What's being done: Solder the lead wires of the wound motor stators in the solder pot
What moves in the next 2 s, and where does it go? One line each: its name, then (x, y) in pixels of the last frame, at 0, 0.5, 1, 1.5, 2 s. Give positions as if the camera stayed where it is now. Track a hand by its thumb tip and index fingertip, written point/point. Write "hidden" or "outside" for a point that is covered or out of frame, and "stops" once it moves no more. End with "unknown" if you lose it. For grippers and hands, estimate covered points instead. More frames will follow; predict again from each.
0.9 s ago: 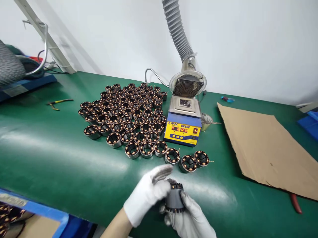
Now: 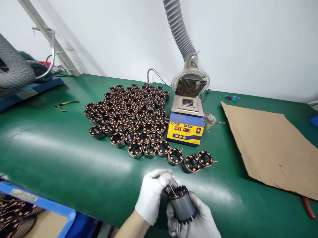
copper-wound motor stator: (182, 204) (180, 201) (173, 202) (172, 203) (174, 207)
left hand: (170, 172)/(169, 171) (162, 175)/(161, 164) (166, 183)/(167, 179) (168, 184)/(170, 175) (175, 187)/(174, 177)
right hand: (190, 194)/(170, 201) (170, 206)/(178, 186) (161, 206)/(171, 201) (161, 207)/(170, 201) (161, 207)/(171, 197)

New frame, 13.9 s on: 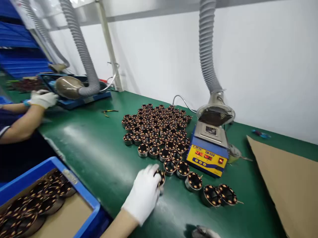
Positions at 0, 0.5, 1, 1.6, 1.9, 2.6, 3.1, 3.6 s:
copper-wound motor stator: (158, 178) (197, 229) (195, 223) (202, 226) (202, 232) (192, 226) stops
left hand: (159, 187)/(162, 182) outside/(200, 209) (196, 211)/(199, 202) outside/(206, 219) (189, 189)/(190, 194) (194, 195)/(193, 196) (193, 206)/(191, 204) (189, 204)/(190, 211)

